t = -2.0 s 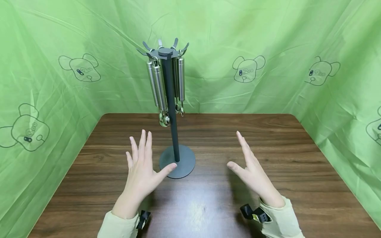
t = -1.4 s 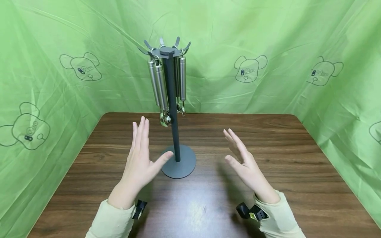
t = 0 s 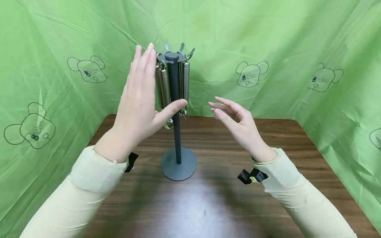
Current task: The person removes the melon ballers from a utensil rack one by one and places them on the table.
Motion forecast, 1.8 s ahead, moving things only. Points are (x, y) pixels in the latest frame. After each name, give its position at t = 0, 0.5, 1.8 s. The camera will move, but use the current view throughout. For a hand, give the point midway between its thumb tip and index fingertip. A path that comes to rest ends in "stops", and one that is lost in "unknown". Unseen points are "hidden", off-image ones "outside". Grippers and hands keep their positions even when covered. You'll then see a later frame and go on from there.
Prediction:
left hand: (168, 75) (170, 53) (176, 56)
right hand: (216, 105) (211, 99) (195, 88)

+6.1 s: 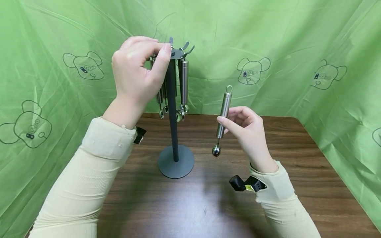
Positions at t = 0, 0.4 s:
steel melon baller: (223, 120) (224, 132)
right hand: (221, 116) (223, 128)

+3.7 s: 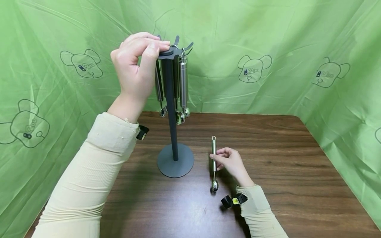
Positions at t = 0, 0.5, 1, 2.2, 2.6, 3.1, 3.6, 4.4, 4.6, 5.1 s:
steel melon baller: (214, 163) (213, 166) (213, 170) (211, 173) stops
left hand: (159, 45) (159, 45) (159, 45) (158, 45) (158, 45) (158, 46) (160, 45) (172, 48) (175, 49) (176, 47)
right hand: (213, 156) (212, 159) (210, 163) (210, 167) (209, 167) (209, 167) (209, 164) (215, 153) (214, 149) (210, 136)

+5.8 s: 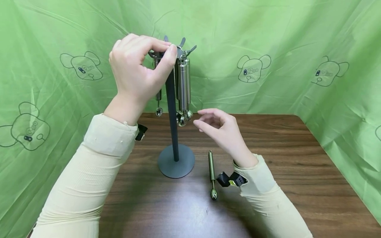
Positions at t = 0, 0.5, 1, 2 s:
left hand: (170, 46) (165, 47) (160, 47) (162, 46)
right hand: (196, 118) (183, 105) (176, 98) (181, 97)

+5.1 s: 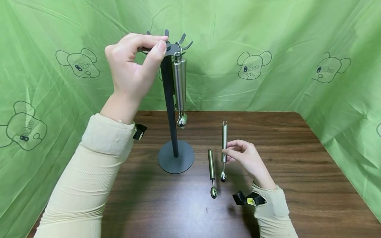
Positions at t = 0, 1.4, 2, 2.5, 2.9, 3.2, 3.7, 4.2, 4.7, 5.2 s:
steel melon baller: (224, 151) (221, 164) (221, 167) (221, 168) stops
right hand: (225, 150) (220, 162) (220, 165) (220, 167) (219, 166) (220, 166) (221, 166) (223, 161) (222, 154) (218, 144)

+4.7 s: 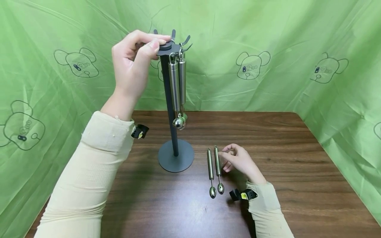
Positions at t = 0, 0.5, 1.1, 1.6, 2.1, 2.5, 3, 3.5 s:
right hand: (221, 154) (217, 144) (211, 129) (203, 114) (184, 102) (174, 99) stops

